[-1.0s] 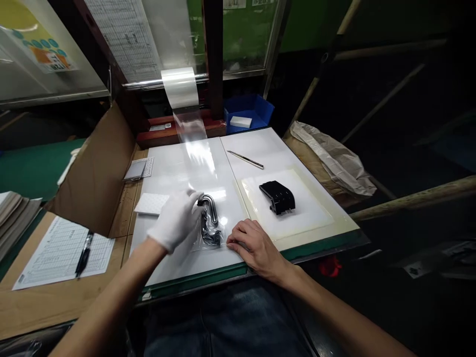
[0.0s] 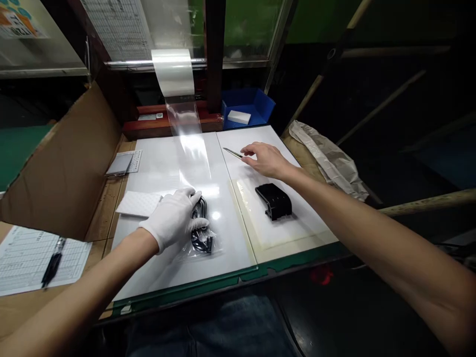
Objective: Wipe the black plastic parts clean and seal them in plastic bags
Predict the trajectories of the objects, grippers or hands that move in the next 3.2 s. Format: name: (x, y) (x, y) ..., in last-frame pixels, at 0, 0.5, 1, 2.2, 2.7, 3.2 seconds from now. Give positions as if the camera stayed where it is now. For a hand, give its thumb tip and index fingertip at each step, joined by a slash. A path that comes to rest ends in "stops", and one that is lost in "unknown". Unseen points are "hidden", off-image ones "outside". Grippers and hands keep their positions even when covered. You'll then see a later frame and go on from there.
slim craft knife: (239, 156) (241, 145) (199, 155) (245, 151) stops
clear plastic film piece: (201, 220) (201, 220) (201, 220) (199, 204) (200, 224) (204, 224)
left hand: (209, 218)/(202, 200) (186, 175)/(180, 150) (189, 175)/(183, 147) (189, 172)/(190, 157) (184, 225)/(197, 220) (198, 226)/(201, 215)
right hand: (244, 160)/(242, 158) (239, 146)/(237, 145) (199, 151)/(197, 155) (200, 161)/(203, 167) (212, 228)/(201, 224) (216, 210)/(202, 202)

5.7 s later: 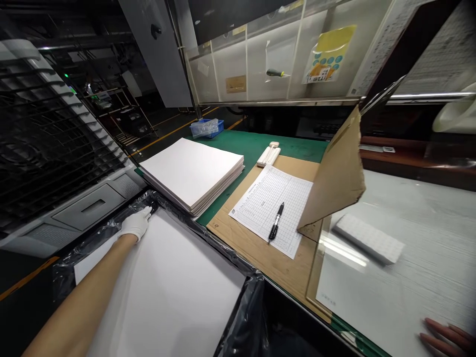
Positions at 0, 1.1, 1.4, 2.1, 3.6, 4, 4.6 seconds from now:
white sponge pad: (370, 238) (370, 238) (370, 238) (370, 238) outside outside outside

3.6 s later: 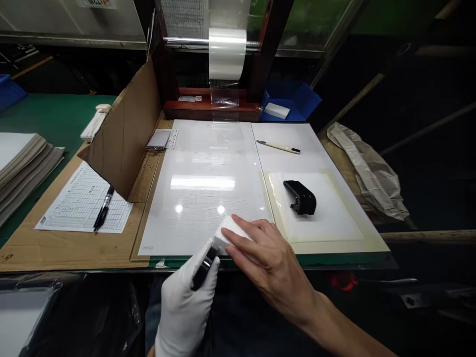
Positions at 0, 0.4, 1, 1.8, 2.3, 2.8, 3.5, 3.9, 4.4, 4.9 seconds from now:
black curved plastic part: (205, 268) (211, 257) (195, 294) (201, 273) (202, 293) (201, 271) (202, 278) (214, 256) (210, 287) (200, 259)
white sponge pad: (229, 233) (204, 289) (213, 272) (230, 233) (202, 262) (216, 250) (213, 257) (244, 234) (232, 272) (227, 247)
left hand: (215, 267)/(211, 249) (203, 285)/(199, 269) (205, 282)/(204, 261) (206, 276)/(203, 259) (176, 252)/(202, 241) (185, 254)/(205, 242) (185, 257)/(205, 243) (202, 253)/(209, 245) (209, 272)/(211, 253) (188, 248)/(202, 246)
right hand: (222, 278)/(210, 257) (209, 296)/(199, 280) (216, 273)/(207, 259) (223, 250)/(214, 237) (219, 265)/(200, 258) (227, 260)/(210, 242) (227, 264)/(211, 246) (243, 252)/(231, 233) (240, 280)/(221, 259) (232, 269)/(225, 240)

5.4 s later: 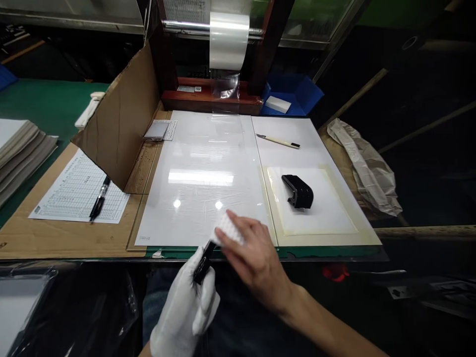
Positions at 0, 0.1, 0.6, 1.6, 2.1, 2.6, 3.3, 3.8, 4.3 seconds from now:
black curved plastic part: (204, 263) (200, 268) (201, 264) (197, 267) hidden hidden (174, 282) (168, 258) (376, 233)
white sponge pad: (228, 229) (222, 238) (228, 229) (221, 243) (201, 253) (192, 250) (193, 237) (171, 169) (171, 169)
left hand: (206, 251)/(215, 270) (210, 258)/(214, 265) (209, 265)/(213, 267) (221, 271)/(217, 261) unknown
right hand: (226, 252)/(211, 237) (223, 253)/(210, 237) (226, 252)/(213, 234) (217, 294)/(199, 274) (210, 285)/(191, 271) (199, 276)/(183, 258) (183, 245)/(172, 226) (232, 248)/(223, 236) (325, 253)/(322, 251)

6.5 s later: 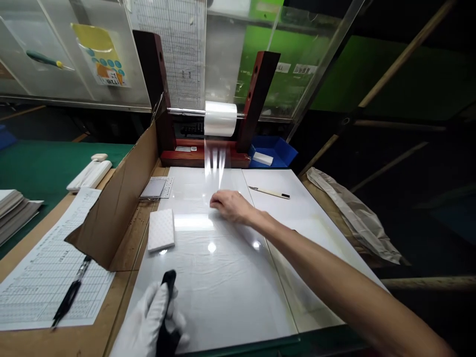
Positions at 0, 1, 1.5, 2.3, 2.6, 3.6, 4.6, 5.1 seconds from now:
black curved plastic part: (167, 302) (224, 252) stops
white sponge pad: (161, 230) (161, 230) (161, 230) (161, 230) (161, 230) (161, 230) outside outside
left hand: (178, 270)/(175, 291) (229, 319)/(236, 312) (219, 229)/(214, 244) (217, 275)/(210, 258) (306, 282)/(285, 265) outside unknown
right hand: (211, 204)/(212, 207) (237, 322)/(233, 311) (242, 232)/(239, 224) (286, 286)/(272, 272) (322, 311)/(309, 295) outside outside outside

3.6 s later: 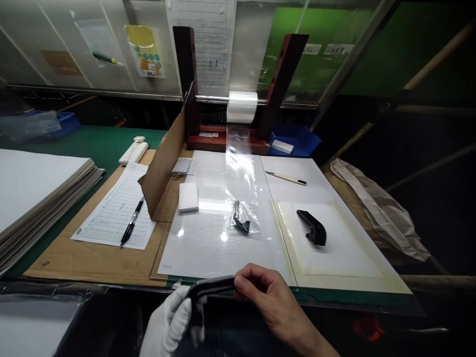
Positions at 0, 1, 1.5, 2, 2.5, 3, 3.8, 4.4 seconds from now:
black curved plastic part: (208, 288) hidden hidden (212, 315) (216, 303) (218, 297) (217, 285) (223, 285)
white sponge pad: (188, 196) (237, 276) (218, 314) (224, 295) (235, 267) (241, 255) (239, 254) (239, 266)
right hand: (234, 276)/(235, 291) (243, 291)/(233, 272) (236, 310)/(226, 294) (233, 306)/(222, 293) (235, 291)/(226, 279) (237, 280)/(228, 266) (237, 282)/(226, 268) (247, 281)/(235, 262)

